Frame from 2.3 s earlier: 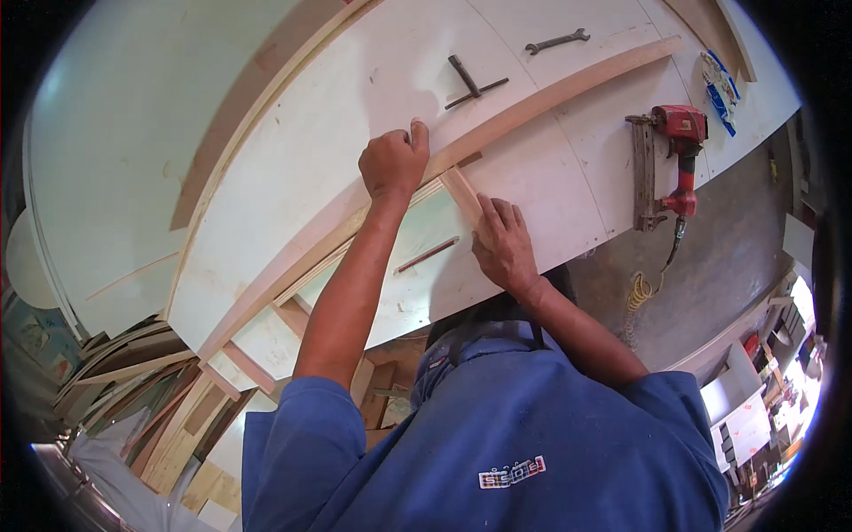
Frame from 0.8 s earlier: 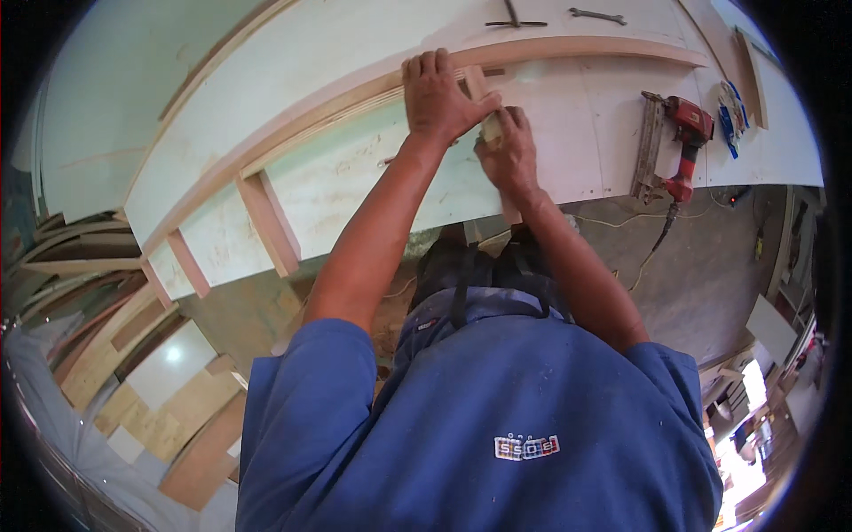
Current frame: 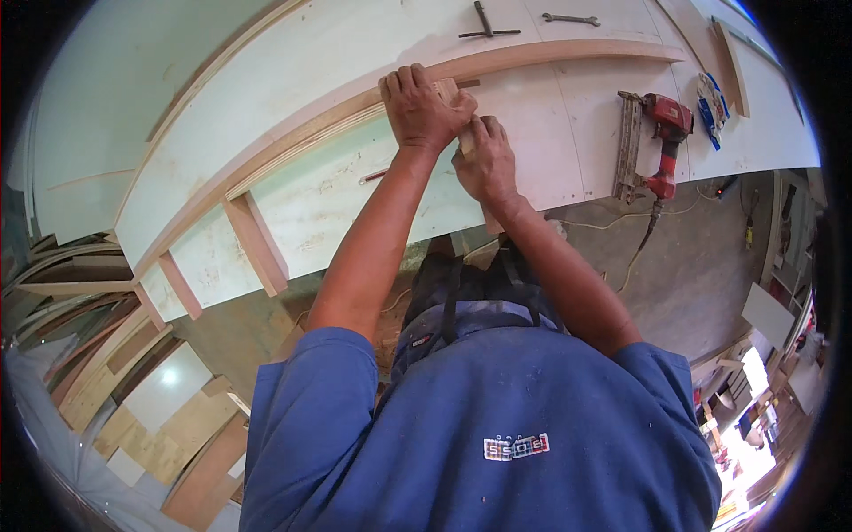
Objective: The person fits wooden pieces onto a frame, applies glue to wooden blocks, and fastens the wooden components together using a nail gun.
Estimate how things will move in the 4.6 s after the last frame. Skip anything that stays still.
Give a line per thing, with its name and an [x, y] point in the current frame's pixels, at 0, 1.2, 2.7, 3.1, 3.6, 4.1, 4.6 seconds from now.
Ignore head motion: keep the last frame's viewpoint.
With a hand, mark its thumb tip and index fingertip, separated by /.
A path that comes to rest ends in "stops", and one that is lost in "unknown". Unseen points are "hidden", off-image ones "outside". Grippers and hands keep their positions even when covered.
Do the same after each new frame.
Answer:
red pneumatic nail gun: [658, 141] [658, 141] [495, 33] [493, 38] [486, 40] [486, 37] [493, 40]
short wooden block: [469, 146] [473, 164] stops
right hand: [464, 155]/[467, 119] [680, 153]/[683, 152] [458, 34]/[479, 35] [454, 39]/[474, 40] [447, 44]/[464, 41] [449, 41]/[462, 41] [454, 43]/[467, 43]

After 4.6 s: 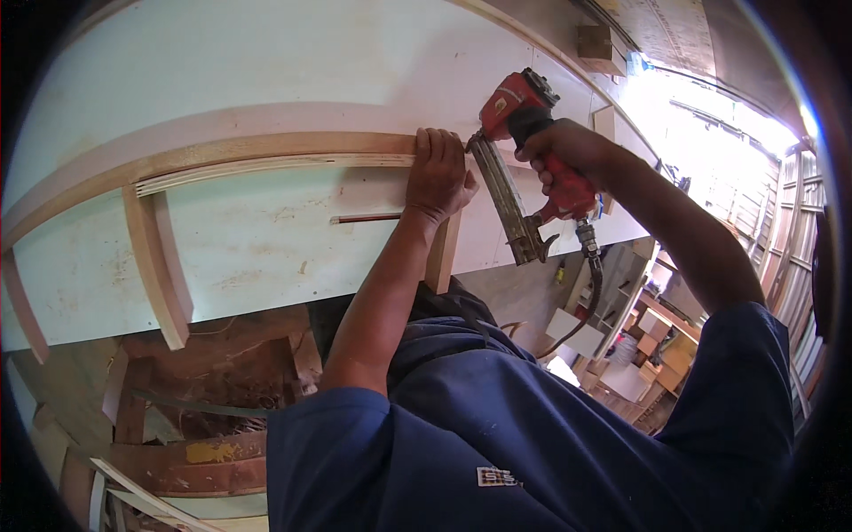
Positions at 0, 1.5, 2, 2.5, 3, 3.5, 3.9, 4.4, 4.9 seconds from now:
red pneumatic nail gun: [527, 157] [498, 207] [492, 206] [490, 207] [490, 206] [486, 209] [482, 202] [549, 221] [543, 211]
left hand: [464, 170]/[448, 136] [459, 159]/[435, 130] [453, 160]/[434, 125] [454, 159]/[435, 127] [443, 151]/[439, 130] [448, 156]/[435, 127] [442, 152]/[432, 125] [444, 164]/[426, 124] [320, 170]/[284, 179]
right hand: [519, 154]/[523, 158] [514, 221]/[511, 198] [510, 219]/[505, 197] [509, 217]/[504, 199] [507, 218]/[504, 198] [505, 216]/[499, 196] [502, 213]/[494, 193] [545, 242]/[544, 228] [546, 216]/[543, 214]

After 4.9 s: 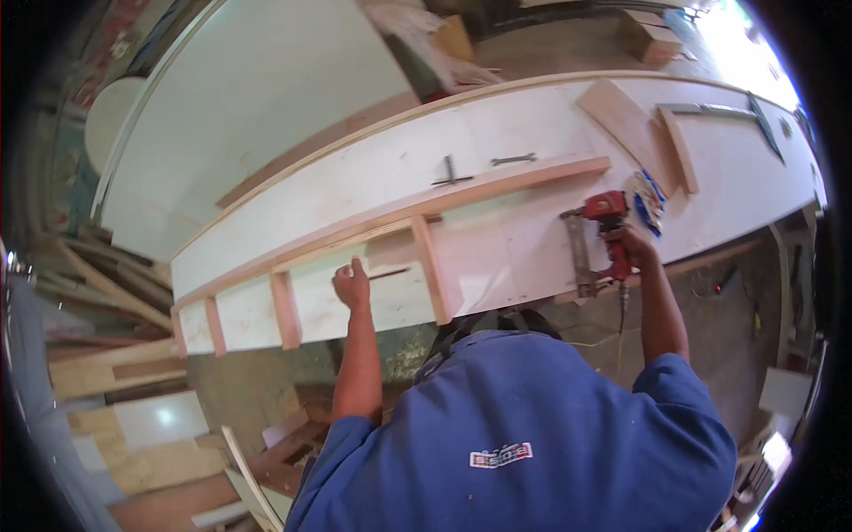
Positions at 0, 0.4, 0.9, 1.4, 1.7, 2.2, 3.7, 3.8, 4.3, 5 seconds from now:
long thin plywood strip: [342, 245] [342, 245] [344, 246] [331, 252] [342, 245] [343, 268] [527, 199] [524, 199] [528, 195] [516, 195]
left hand: [361, 254]/[352, 264] [333, 253]/[350, 266] [312, 243]/[329, 258] [314, 263]/[310, 272] [303, 316]/[287, 309] [305, 315]/[294, 308] [486, 213]/[490, 200] [482, 215]/[486, 202] [438, 241]/[422, 236] [430, 259]/[415, 251]
right hand: [606, 238]/[605, 237] [596, 202]/[607, 192] [388, 246]/[373, 224] [374, 239]/[365, 232] [380, 237]/[372, 227] [375, 252]/[364, 239] [558, 196]/[554, 185] [555, 196]/[551, 184] [565, 195]/[562, 182] [541, 194]/[541, 185]

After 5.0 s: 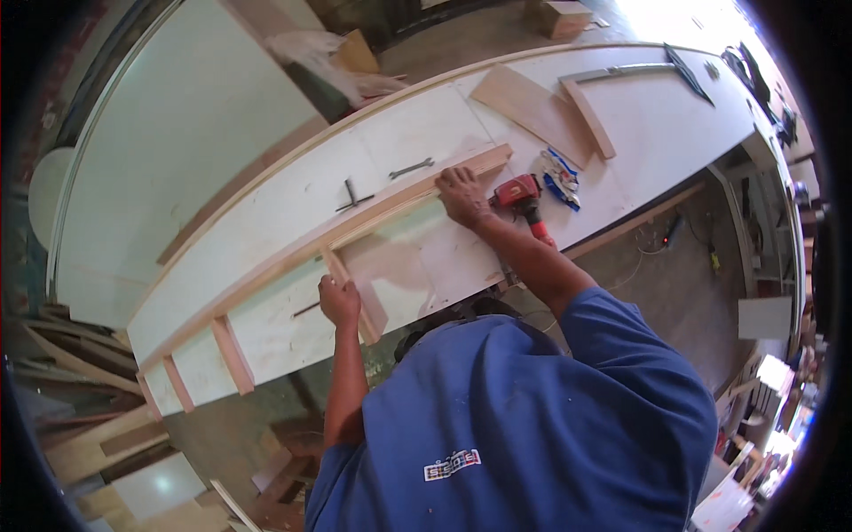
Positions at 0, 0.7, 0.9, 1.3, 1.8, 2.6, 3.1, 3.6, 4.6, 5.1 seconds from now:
red pneumatic nail gun: [520, 209] [520, 209] [520, 209] [519, 209] [543, 217] [657, 195] [652, 143] [664, 146] stops
short wooden block: [588, 117] [588, 117] [588, 117] [588, 117] [588, 117] [588, 117] [588, 117] [588, 117] [516, 171] [498, 185]
left hand: [349, 282]/[333, 277] [342, 282]/[322, 281] [333, 293]/[313, 296] [359, 322]/[360, 326] [394, 346]/[400, 362] [405, 364]/[412, 371] [507, 398]/[502, 402] [518, 357]/[511, 355] [587, 175]/[557, 152] [548, 213]/[515, 191]
right hand: [443, 194]/[441, 185] [437, 194]/[433, 183] [529, 147]/[534, 139] [523, 217]/[538, 205] [553, 240]/[558, 219] [655, 199]/[665, 198] [651, 152]/[655, 152] [611, 136]/[618, 130] [567, 216]/[553, 185] [539, 184]/[553, 172]

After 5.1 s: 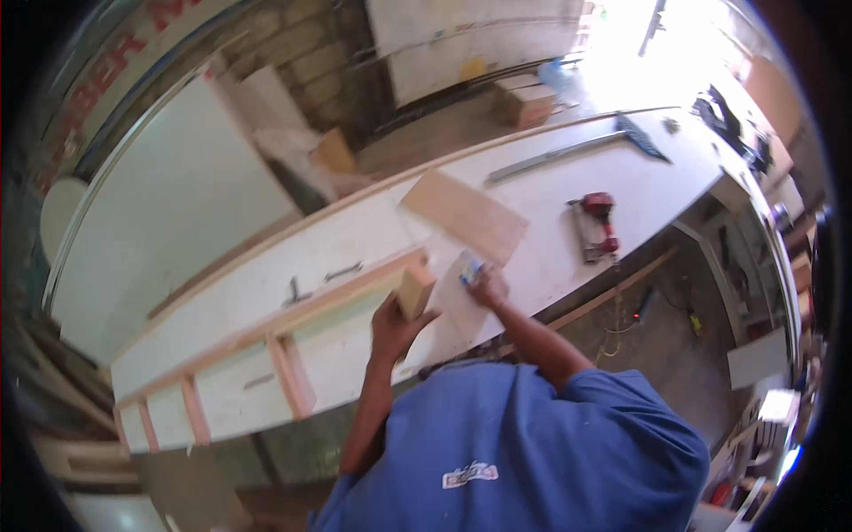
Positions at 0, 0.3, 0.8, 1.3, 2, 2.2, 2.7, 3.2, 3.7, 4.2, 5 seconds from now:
short wooden block: [414, 293] [394, 343] [435, 311] [436, 327] [429, 339] [434, 341] [437, 345] [433, 341] [438, 338] [415, 327] [443, 311]
blue and white glue pouch: [471, 273] [482, 293] [539, 284] [518, 311] [496, 321] [496, 315] [495, 317] [497, 321] [501, 317] [529, 279] [524, 271]
left hand: [431, 318]/[405, 300] [421, 354]/[399, 346] [461, 333]/[435, 319] [463, 344]/[440, 329] [452, 358]/[428, 344] [456, 362]/[435, 342] [459, 365]/[440, 340] [456, 361]/[437, 336] [461, 357]/[441, 334] [432, 317]/[418, 315] [430, 289]/[413, 302]
right hand: [457, 287]/[474, 273] [478, 302]/[476, 289] [536, 284]/[529, 273] [515, 310]/[502, 290] [479, 315]/[479, 313] [477, 319]/[480, 313] [477, 321]/[478, 309] [480, 330]/[484, 319] [482, 325]/[486, 315] [502, 266]/[508, 268] [450, 324]/[457, 314]

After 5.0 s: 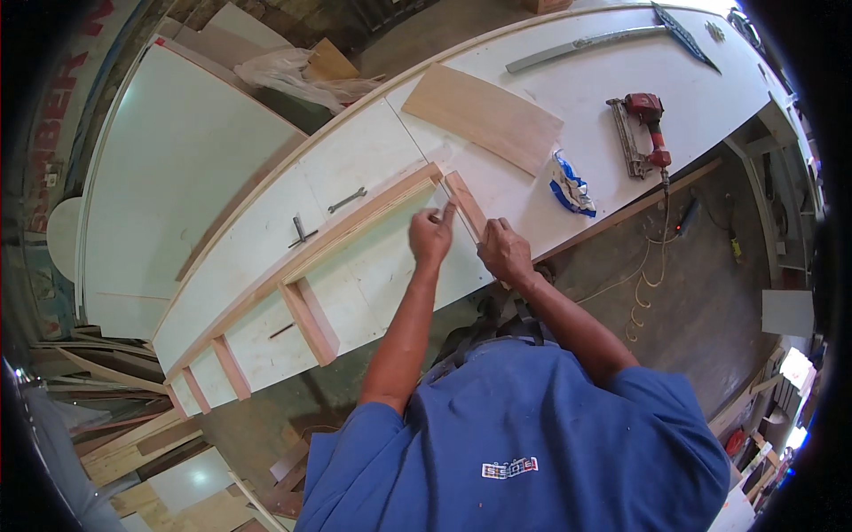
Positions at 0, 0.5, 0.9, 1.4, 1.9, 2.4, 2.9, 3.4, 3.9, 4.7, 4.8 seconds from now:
short wooden block: [475, 222] [464, 224] [464, 227] [460, 232] [462, 235] [463, 235] [467, 234] [463, 234] [457, 242] [466, 232] [468, 231]
left hand: [456, 204]/[438, 217] [448, 195]/[407, 171] [452, 195]/[411, 170] [444, 197]/[410, 174] [443, 201]/[412, 174] [445, 200]/[416, 174] [449, 196]/[419, 171] [452, 191]/[414, 174] [439, 195]/[409, 180] [451, 186]/[422, 175] [451, 185]/[421, 174]
right hand: [481, 245]/[489, 233] [470, 247]/[476, 228] [469, 248]/[473, 226] [460, 231]/[466, 206] [444, 202]/[441, 179] [448, 211]/[444, 178] [447, 210]/[443, 181] [453, 204]/[446, 176] [473, 193]/[466, 164] [656, 145]/[659, 145] [653, 144]/[655, 142]

